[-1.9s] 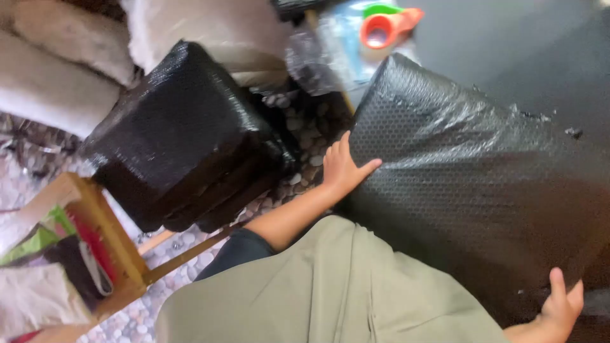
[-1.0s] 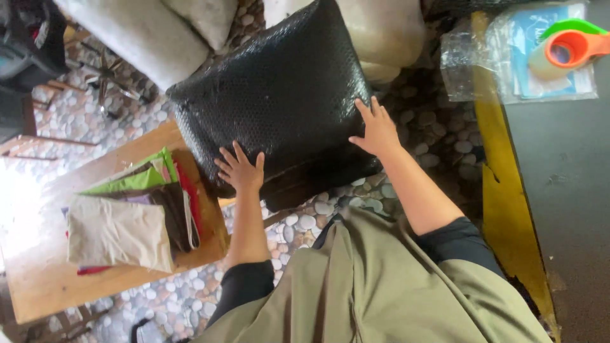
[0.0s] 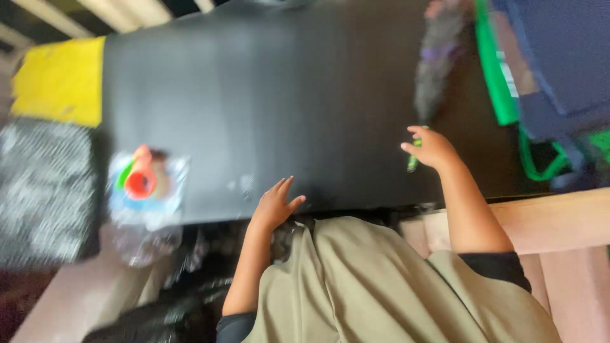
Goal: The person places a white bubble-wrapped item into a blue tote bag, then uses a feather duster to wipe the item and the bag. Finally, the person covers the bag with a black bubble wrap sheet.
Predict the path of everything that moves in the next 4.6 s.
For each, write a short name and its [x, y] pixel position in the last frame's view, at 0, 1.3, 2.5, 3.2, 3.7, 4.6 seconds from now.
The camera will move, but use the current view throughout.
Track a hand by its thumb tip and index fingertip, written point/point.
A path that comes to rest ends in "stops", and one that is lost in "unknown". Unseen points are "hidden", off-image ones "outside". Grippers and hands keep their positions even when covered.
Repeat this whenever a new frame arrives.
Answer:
blue tote bag with clear window: hidden hidden [459, 13] [344, 75] [294, 76] [227, 120]
left hand: [304, 198]/[291, 178] [396, 131]/[386, 121] [491, 89]/[483, 81] [305, 79]/[293, 82] [289, 153]/[252, 127] [227, 163]/[227, 160]
right hand: [404, 145]/[409, 130] [514, 114]/[520, 115] [516, 117]/[529, 90] [512, 123]/[516, 106] [455, 93]/[486, 69] [227, 148]/[245, 157]

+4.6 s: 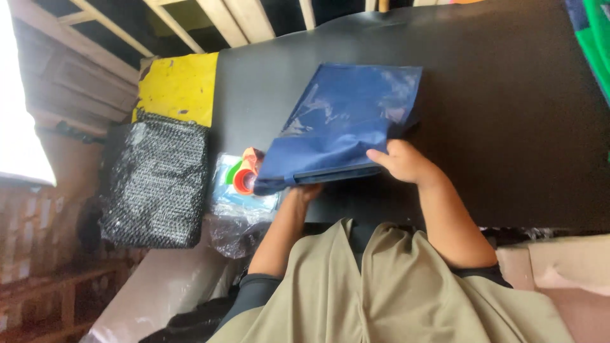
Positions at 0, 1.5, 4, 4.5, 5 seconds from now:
blue tote bag with clear window: [343, 124] [454, 156] [401, 94] stops
feather duster with green handle: outside outside hidden [344, 151] [339, 143]
left hand: [327, 166]/[322, 165] [350, 186]/[340, 164] [319, 170]/[296, 162] stops
right hand: [363, 149]/[373, 159] [588, 156]/[582, 131] unknown

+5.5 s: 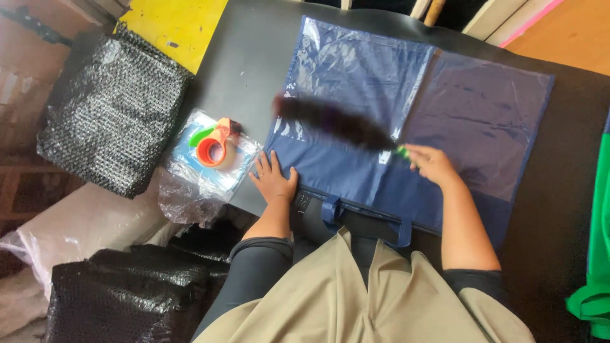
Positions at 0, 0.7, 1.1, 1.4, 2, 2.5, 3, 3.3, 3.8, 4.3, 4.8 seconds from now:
blue tote bag with clear window: [405, 126] [405, 126] [405, 126] [405, 126] [405, 126] [405, 126] [405, 126] [405, 126] [402, 137] [480, 118] [420, 110]
feather duster with green handle: [341, 126] [467, 98] [441, 112] [375, 178] [470, 165] [473, 172] [486, 180] outside outside stops
left hand: [293, 170]/[272, 151] [292, 169]/[272, 151] [292, 169]/[272, 151] [291, 169]/[272, 151] [290, 167]/[271, 150] [291, 167]/[271, 149] [291, 167]/[271, 149] [292, 171]/[271, 154] [413, 237]/[419, 179] [472, 159]/[512, 163] [286, 147]/[301, 135]
right hand: [412, 154]/[407, 145] [481, 168]/[480, 158] [474, 179]/[471, 170] [443, 201]/[438, 192] [504, 235]/[510, 222] [498, 233]/[502, 228] [489, 238]/[495, 230] outside [468, 201]/[477, 198] [434, 210]/[458, 201] [418, 234]/[448, 192]

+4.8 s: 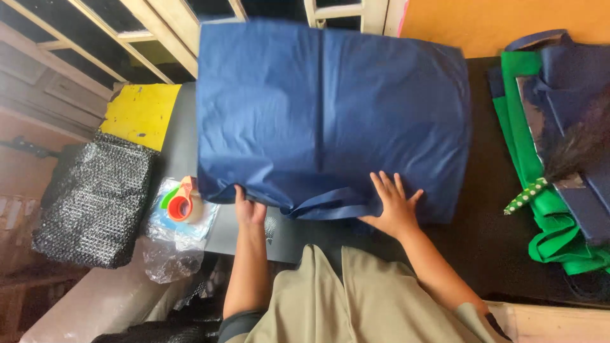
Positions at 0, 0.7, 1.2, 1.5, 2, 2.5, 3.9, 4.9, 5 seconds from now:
blue tote bag with clear window: [329, 119] [327, 146] stops
feather duster with green handle: [570, 152] [562, 147] [447, 84] [261, 192] [242, 184] [247, 162] [347, 107] [461, 124] [396, 134]
left hand: [230, 178]/[244, 166] [242, 216]/[234, 205] [250, 208]/[230, 204] [256, 210]/[238, 210] [255, 209]/[234, 204] [256, 208]/[234, 202] [255, 208]/[233, 202] [251, 205]/[231, 201] [250, 206]/[231, 202]
right hand: [362, 218]/[371, 174] [514, 197]/[531, 199] [443, 165]/[453, 161] [339, 195]/[339, 189] [324, 184]/[321, 177] [327, 175]/[328, 166] [392, 165]/[396, 156] [478, 196]/[490, 206] [459, 205]/[469, 203]

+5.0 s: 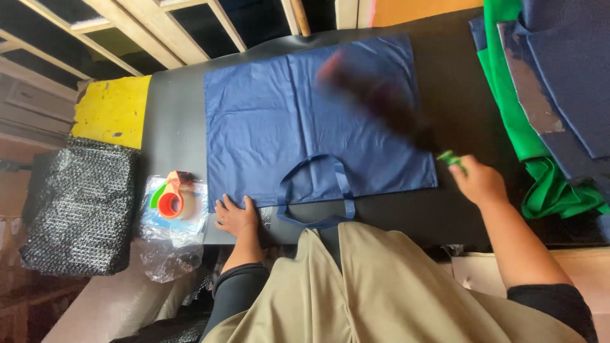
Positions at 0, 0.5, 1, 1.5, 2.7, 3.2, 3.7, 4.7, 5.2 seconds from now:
blue tote bag with clear window: [315, 124] [315, 124] [315, 124] [312, 130] [325, 131] stops
feather duster with green handle: [386, 105] [409, 86] [571, 77] [544, 133] stops
white plastic-wrapped pillow: [114, 303] [114, 303] [114, 303] [114, 303] [114, 303] [114, 303] [114, 303] outside outside
left hand: [245, 197]/[224, 196] [246, 198]/[224, 197] [248, 200]/[227, 198] [357, 200]/[343, 158] [274, 183]/[273, 196] [241, 232]/[251, 232] outside outside outside
right hand: [454, 169]/[464, 166] [452, 158]/[462, 160] [550, 149]/[551, 156] [398, 174]/[404, 167] [355, 213]/[365, 178] [362, 199]/[376, 174] [146, 299]/[143, 296] outside outside

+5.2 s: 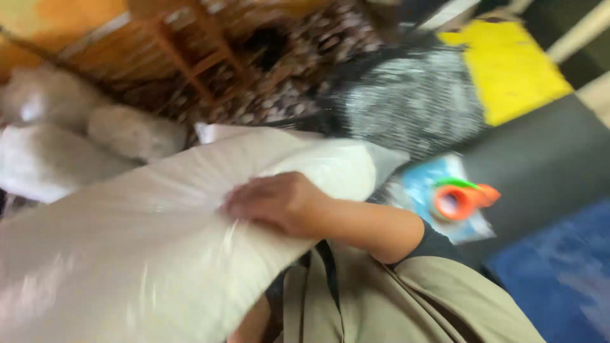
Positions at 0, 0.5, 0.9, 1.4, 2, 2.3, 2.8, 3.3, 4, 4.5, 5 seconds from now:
white plastic-wrapped pillow: [181, 233] [505, 272] outside stops
left hand: [235, 224]/[255, 200] [437, 270]/[469, 284] [521, 311]/outside [558, 342]/outside [537, 287]/[518, 245] [512, 299]/[501, 245] [500, 293]/[498, 245] [495, 290]/[492, 242] [512, 301]/[506, 248] [519, 306]/[509, 250] [517, 304]/[506, 248]
right hand: [239, 218]/[228, 214] outside outside outside outside outside outside outside outside outside outside

